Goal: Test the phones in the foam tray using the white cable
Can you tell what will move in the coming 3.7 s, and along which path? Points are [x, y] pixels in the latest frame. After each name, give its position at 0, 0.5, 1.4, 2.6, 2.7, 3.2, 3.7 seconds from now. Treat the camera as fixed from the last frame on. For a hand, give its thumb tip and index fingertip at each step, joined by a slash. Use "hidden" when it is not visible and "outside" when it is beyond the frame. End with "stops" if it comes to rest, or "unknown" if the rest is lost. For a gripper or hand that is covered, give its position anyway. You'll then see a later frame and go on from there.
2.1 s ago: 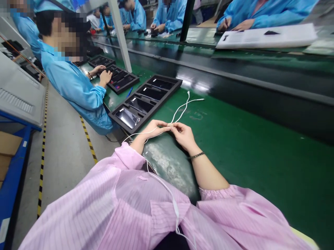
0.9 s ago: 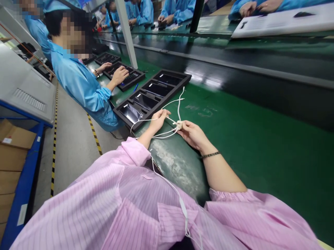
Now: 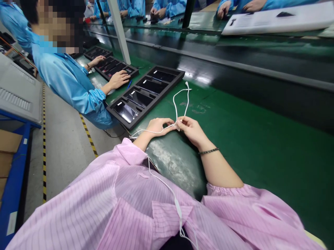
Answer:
white cable: [176, 124] [177, 124] [180, 119] [176, 122] [178, 120] [180, 121] [183, 121]
left hand: [175, 128]/[174, 126] [173, 127]/[172, 126] [178, 124]/[175, 126] [174, 121]/[174, 127] [174, 120]/[174, 125] [178, 123]/[178, 120] [185, 124]/[186, 126]
right hand: [175, 120]/[176, 124] [168, 123]/[178, 125] [170, 118]/[172, 121] unknown

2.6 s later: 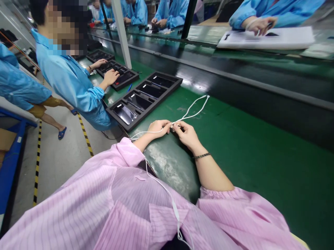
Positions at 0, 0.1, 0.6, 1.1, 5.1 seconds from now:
white cable: [173, 125] [174, 123] [176, 125] [178, 124] [197, 156]
left hand: [171, 124]/[170, 130] [170, 123]/[170, 128] [174, 127]/[174, 123] [180, 127]/[181, 129] [147, 172]/[147, 182]

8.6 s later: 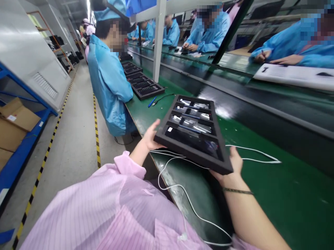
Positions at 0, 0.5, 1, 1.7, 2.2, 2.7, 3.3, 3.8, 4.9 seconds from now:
black foam tray with four phones: [192, 128] [245, 176] outside [269, 242] stops
left hand: [155, 120]/[170, 129] [208, 160]/[211, 165] [180, 166]/[175, 163] [219, 172]/[216, 159] [217, 168]/[211, 147] [250, 208]/[255, 185] [242, 199]/[247, 178] [203, 202]/[213, 193] [206, 154]/[206, 144]

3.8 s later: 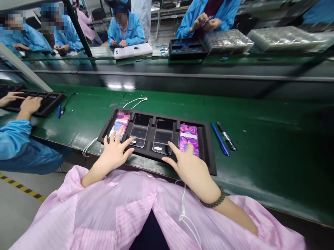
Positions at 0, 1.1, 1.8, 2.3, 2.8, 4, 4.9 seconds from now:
left hand: [131, 148]/[133, 138] [114, 121]/[113, 115] [108, 133]/[108, 126] [125, 141]/[129, 136] [113, 140]/[116, 135] [115, 143]/[118, 138] [132, 148]/[132, 141]
right hand: [165, 156]/[170, 142] [194, 151]/[194, 146] [205, 152]/[203, 148] [185, 160]/[178, 152] [187, 143]/[192, 134] [167, 147]/[167, 145] [165, 148]/[166, 148]

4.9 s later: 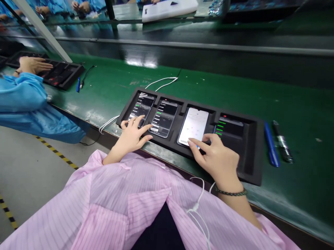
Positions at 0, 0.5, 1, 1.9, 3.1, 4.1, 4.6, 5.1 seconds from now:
left hand: [151, 135]/[151, 126] [153, 135]/[153, 124] [142, 126]/[141, 116] [143, 127]/[140, 115] [143, 127]/[140, 115] [145, 131]/[144, 118] [138, 123]/[138, 111] [134, 121]/[132, 110]
right hand: [190, 141]/[190, 141] [192, 140]/[194, 136] [189, 143]/[189, 142] [191, 138]/[200, 129] [191, 138]/[196, 133] [191, 138]/[198, 133] [163, 138]/[167, 129] [164, 135]/[168, 129]

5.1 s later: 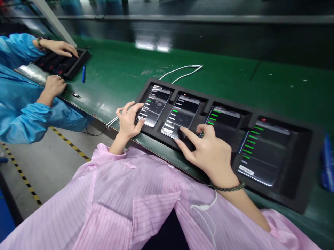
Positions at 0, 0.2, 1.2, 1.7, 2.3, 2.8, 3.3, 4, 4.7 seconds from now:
left hand: [144, 119]/[142, 105] [140, 117]/[140, 108] [137, 114]/[140, 110] [138, 115]/[142, 109] stops
right hand: [178, 138]/[182, 129] [177, 139]/[181, 130] [176, 138]/[182, 128] [178, 138]/[184, 129] [165, 142]/[169, 129] [175, 136]/[180, 131] [173, 137]/[178, 131] [171, 139]/[176, 130] [167, 143]/[171, 129]

